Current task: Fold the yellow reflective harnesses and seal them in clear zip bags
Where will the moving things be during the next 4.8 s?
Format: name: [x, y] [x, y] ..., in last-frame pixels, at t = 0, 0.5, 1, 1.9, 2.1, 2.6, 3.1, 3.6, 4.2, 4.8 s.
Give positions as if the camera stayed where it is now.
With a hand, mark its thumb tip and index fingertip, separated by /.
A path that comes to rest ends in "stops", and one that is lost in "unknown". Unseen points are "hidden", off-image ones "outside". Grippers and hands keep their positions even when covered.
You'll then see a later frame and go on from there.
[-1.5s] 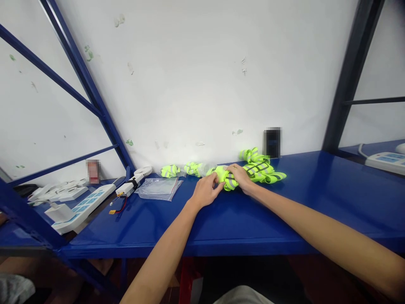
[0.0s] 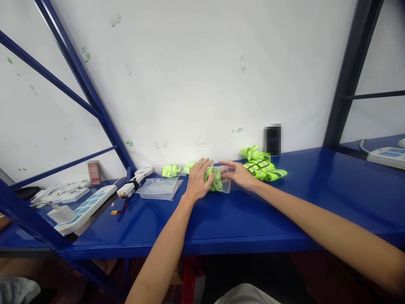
yellow reflective harness: [215, 179] [206, 187] [206, 188] stops
clear zip bag: [217, 179] [209, 184] [210, 186] stops
left hand: [213, 174]/[213, 162] [214, 170]/[214, 169] [217, 170]/[217, 173] [217, 165]/[216, 170] [214, 164]/[213, 169] [212, 165]/[211, 169] [212, 165]/[211, 168] [211, 166]/[211, 168] [212, 165]/[212, 169] [216, 170]/[216, 172]
right hand: [221, 176]/[218, 163] [222, 176]/[221, 177] [221, 173]/[221, 174] [219, 173]/[218, 176] [218, 177]/[216, 178] [217, 178]/[216, 180] [216, 179]/[216, 181] [216, 179]/[216, 181] [215, 177]/[216, 178] [216, 173]/[215, 175]

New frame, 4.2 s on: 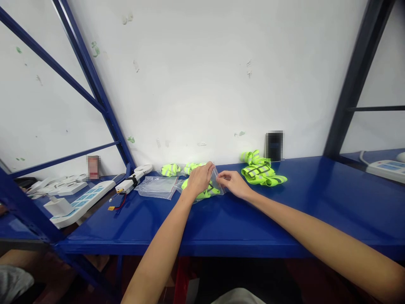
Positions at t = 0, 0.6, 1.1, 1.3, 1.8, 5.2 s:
yellow reflective harness: [206, 191] [207, 192] [207, 191] [206, 190] [205, 189] [216, 162]
clear zip bag: [209, 188] [211, 189] [211, 188] [210, 188] [208, 186] [218, 162]
yellow reflective harness: [263, 175] [263, 175] [263, 175] [263, 175] [263, 175] [234, 193]
left hand: [213, 167]/[213, 171] [217, 172]/[216, 174] [215, 170]/[215, 173] [214, 169]/[214, 173] [211, 167]/[211, 170] [214, 195]/[211, 195]
right hand: [216, 179]/[217, 180] [216, 175]/[216, 177] [219, 183]/[220, 189] [219, 188]/[219, 190] [221, 186]/[222, 186] [237, 190]/[227, 181]

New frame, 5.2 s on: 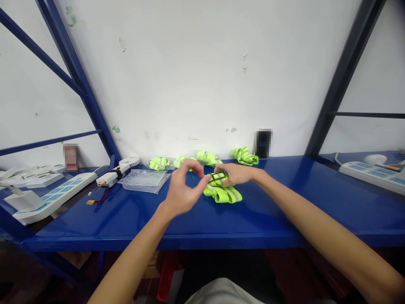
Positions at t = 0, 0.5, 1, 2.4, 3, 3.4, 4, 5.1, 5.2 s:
yellow reflective harness: [222, 188] [222, 190] [212, 195] [216, 214] [219, 215] stops
left hand: [202, 190]/[198, 190] [209, 184]/[211, 161] [208, 177]/[209, 178] [203, 171]/[201, 164] [207, 178]/[202, 174] [202, 171]/[197, 176] [204, 175]/[203, 168] [202, 165]/[206, 162] [202, 165]/[203, 161]
right hand: [225, 185]/[216, 176] [220, 167]/[217, 163] [226, 159]/[218, 165] [216, 162]/[210, 170] [215, 166]/[212, 164] [216, 168]/[212, 165] [212, 173]/[208, 166] [211, 162]/[210, 162] [208, 162]/[207, 159]

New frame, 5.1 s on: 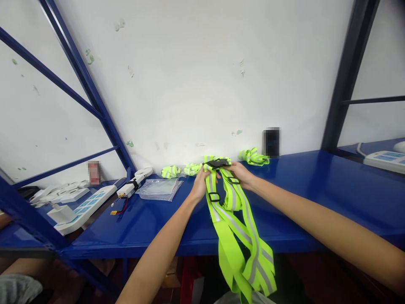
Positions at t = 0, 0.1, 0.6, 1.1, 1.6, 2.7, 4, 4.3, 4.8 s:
yellow reflective harness: [235, 221] [234, 219] [227, 221] [228, 222] [223, 218] [229, 221] [229, 222] [226, 222] [221, 216]
left hand: [211, 171]/[214, 167] [211, 170]/[212, 166] [211, 170]/[214, 176] [217, 174]/[219, 173] [214, 175]/[214, 173] [214, 175]/[214, 171] unknown
right hand: [220, 167]/[219, 166] [216, 167]/[215, 164] [217, 173]/[216, 161] [224, 175]/[217, 159] [217, 178]/[212, 168] [224, 172]/[219, 164] [225, 172]/[221, 162] [226, 168]/[221, 165] [219, 175]/[217, 162]

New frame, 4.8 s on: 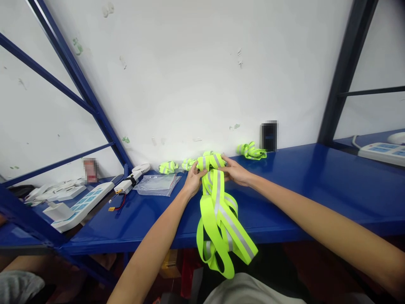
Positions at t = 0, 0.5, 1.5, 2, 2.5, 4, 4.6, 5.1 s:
yellow reflective harness: [219, 209] [216, 210] [214, 209] [216, 207] [209, 208] [213, 204] [218, 207] [216, 207]
left hand: [210, 170]/[204, 160] [209, 170]/[204, 159] [210, 169]/[205, 162] [204, 160]/[209, 158] unknown

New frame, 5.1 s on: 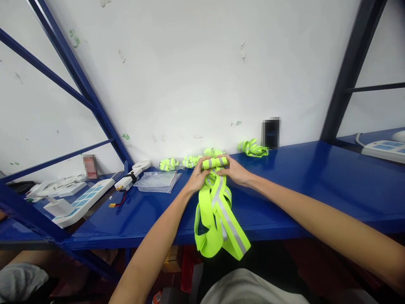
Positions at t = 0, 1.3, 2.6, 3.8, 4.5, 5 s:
yellow reflective harness: [217, 203] [215, 204] [221, 197] [212, 192] [212, 195] [218, 184]
left hand: [211, 171]/[211, 159] [214, 171]/[208, 157] [213, 168]/[211, 159] [206, 164]/[214, 162] [207, 164]/[217, 167] [212, 172]/[201, 154]
right hand: [215, 173]/[217, 159] [218, 170]/[212, 161] [221, 162]/[218, 144] [218, 169]/[214, 156] [216, 171]/[212, 165] [218, 170]/[217, 146]

